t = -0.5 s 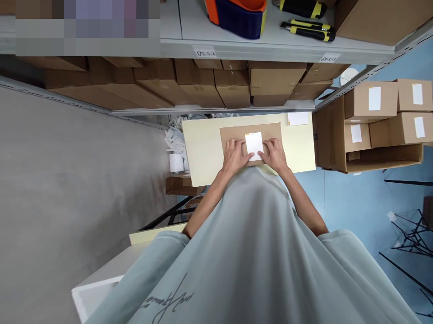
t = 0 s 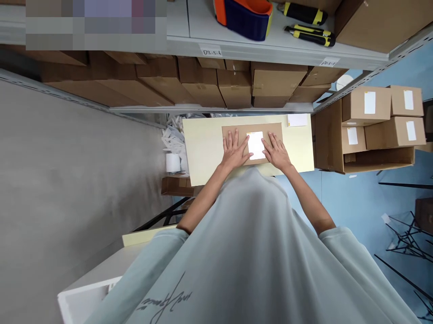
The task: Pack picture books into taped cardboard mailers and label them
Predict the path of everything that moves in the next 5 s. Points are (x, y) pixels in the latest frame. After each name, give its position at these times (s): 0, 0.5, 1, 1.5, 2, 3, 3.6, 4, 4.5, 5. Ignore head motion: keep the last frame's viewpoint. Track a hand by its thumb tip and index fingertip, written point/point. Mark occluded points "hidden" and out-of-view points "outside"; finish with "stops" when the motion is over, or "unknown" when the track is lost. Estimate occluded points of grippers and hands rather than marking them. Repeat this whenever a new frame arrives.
white shipping label: (256, 145) (255, 145) (256, 145) (257, 145) (255, 144) (254, 145) (258, 146) (261, 147) (265, 148) (311, 172)
taped cardboard mailer box: (252, 144) (252, 144) (252, 144) (252, 144) (252, 144) (252, 144) (260, 149) (256, 151) (253, 156) (295, 187)
left hand: (253, 155)/(248, 136) (252, 144)/(249, 132) (253, 154)/(247, 135) (254, 155)/(250, 136) (255, 145)/(249, 132) (240, 170)/(227, 159) (234, 153)/(231, 147) (233, 151)/(232, 155) (231, 154)/(230, 157) (282, 172)/(277, 164)
right hand: (263, 151)/(262, 139) (259, 142)/(262, 132) (259, 151)/(262, 137) (261, 149)/(262, 135) (258, 143)/(258, 132) (276, 166)/(280, 150) (287, 141)/(287, 143) (281, 144)/(280, 150) (281, 151)/(277, 151) (323, 206)/(311, 201)

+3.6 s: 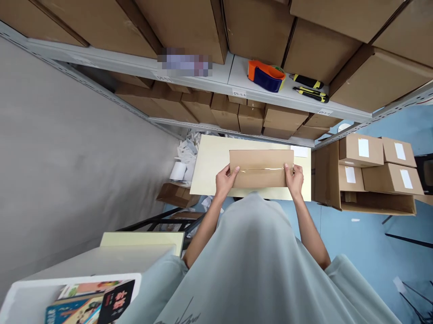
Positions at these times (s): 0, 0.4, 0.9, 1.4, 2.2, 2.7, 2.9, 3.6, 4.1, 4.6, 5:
white shipping label: (260, 167) (263, 168) (266, 169) (308, 200) (378, 234) (406, 211) (428, 212) hidden hidden (386, 170) (366, 173)
taped cardboard mailer box: (261, 169) (258, 171) (254, 175) (290, 212) (369, 236) (398, 215) (419, 220) (428, 201) (423, 197) (380, 175) (361, 173)
left hand: (238, 168)/(236, 164) (237, 167)/(236, 171) (235, 170)/(233, 172) (277, 192)/(274, 185) (361, 230)/(344, 218) (381, 204)/(365, 199) (402, 210)/(385, 204) (423, 199)/(411, 192) (409, 191)/(394, 185) (365, 189)/(357, 178) (348, 185)/(343, 180)
right hand: (286, 165)/(286, 168) (281, 168)/(279, 174) (279, 174)/(276, 174) (315, 237)/(305, 230) (381, 274)/(382, 262) (420, 249)/(414, 242) outside outside outside (400, 191)/(397, 186) (379, 188)/(375, 185)

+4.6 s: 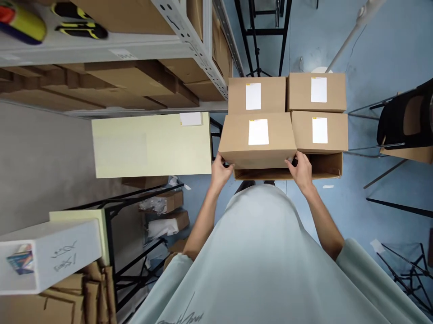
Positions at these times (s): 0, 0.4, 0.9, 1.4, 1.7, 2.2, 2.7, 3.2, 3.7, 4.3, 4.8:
white shipping label: (258, 131) (257, 139) (255, 144) stops
blue picture book: (22, 260) (22, 260) (22, 260) (22, 260) (22, 260) (22, 260) (22, 260) (22, 260) (29, 263) (37, 266) outside
black picture book: hidden hidden hidden hidden hidden (17, 277) (17, 277) (17, 277) (27, 272) (32, 270) (25, 276)
left hand: (234, 163)/(228, 149) (240, 158)/(236, 152) (229, 171)/(226, 165) (175, 195)/(178, 187) (98, 226)/(101, 215) outside outside outside (3, 285)/outside (3, 293)/outside outside
right hand: (286, 159)/(289, 152) (279, 157)/(281, 153) (277, 166)/(280, 160) (205, 186)/(213, 180) (117, 216)/(136, 204) outside/(20, 239) outside outside unknown

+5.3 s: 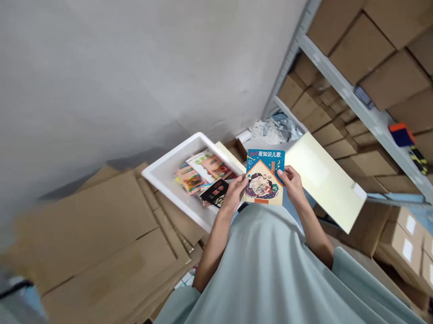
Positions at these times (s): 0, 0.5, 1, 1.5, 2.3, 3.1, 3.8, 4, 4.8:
blue picture book: (265, 177) (317, 190) (348, 190) (370, 180) (363, 163) (357, 159) (363, 158) (371, 165) (354, 160)
left hand: (248, 179)/(252, 176) (317, 187)/(309, 185) (359, 190)/(344, 186) (373, 194)/(374, 182) (371, 158)/(362, 160) (358, 152)/(348, 150) (368, 165)/(362, 158) (370, 171)/(369, 165) (362, 163)/(352, 164)
right hand: (278, 171)/(279, 173) (343, 194)/(332, 190) (370, 199)/(357, 192) (379, 185)/(370, 180) (381, 167)/(369, 164) (378, 159)/(366, 158) (372, 163)/(368, 160) (380, 165)/(370, 165) (378, 171)/(368, 169)

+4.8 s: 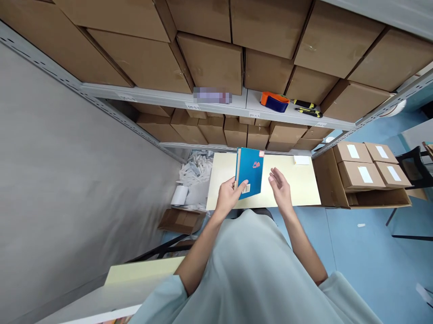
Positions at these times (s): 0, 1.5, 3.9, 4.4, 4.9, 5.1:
blue picture book: (250, 172) (259, 182) (225, 166) stops
left hand: (249, 181)/(248, 181) (241, 184)/(237, 176) (215, 169)/(217, 166) (211, 170)/(211, 167) (208, 187)/(209, 188) (207, 189)/(209, 189)
right hand: (267, 178)/(269, 168) (271, 185)/(274, 168) (231, 164)/(233, 165) (235, 166)/(235, 166) (261, 179)/(261, 181) (261, 181)/(260, 183)

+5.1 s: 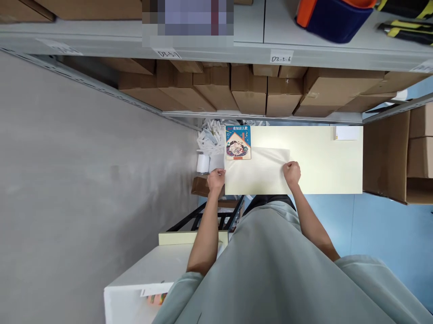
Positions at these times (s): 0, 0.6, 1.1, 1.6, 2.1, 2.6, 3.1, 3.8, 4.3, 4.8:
blue picture book: (238, 143) (238, 143) (238, 143) (238, 143) (240, 151) (244, 131) (287, 140) (315, 163) stops
translucent wrapping sheet: (253, 169) (273, 181) (296, 173) (284, 164) (284, 164) (284, 164) (284, 164) (284, 164) (277, 166) (286, 165)
left hand: (223, 172)/(225, 171) (230, 181)/(228, 182) (284, 176)/(283, 178) (284, 177)/(285, 172) (230, 150)/(229, 148) (236, 128)/(232, 119) (279, 141)/(273, 133) (307, 164)/(308, 158) (307, 173)/(307, 165) (309, 173)/(309, 166)
right hand: (287, 165)/(286, 166) (323, 177)/(325, 177) (360, 172)/(361, 174) (329, 158)/(332, 155) (249, 146)/(251, 145) (256, 129)/(254, 128) (303, 139)/(301, 135) (331, 163)/(328, 162) (333, 167)/(331, 167) (336, 167)/(333, 167)

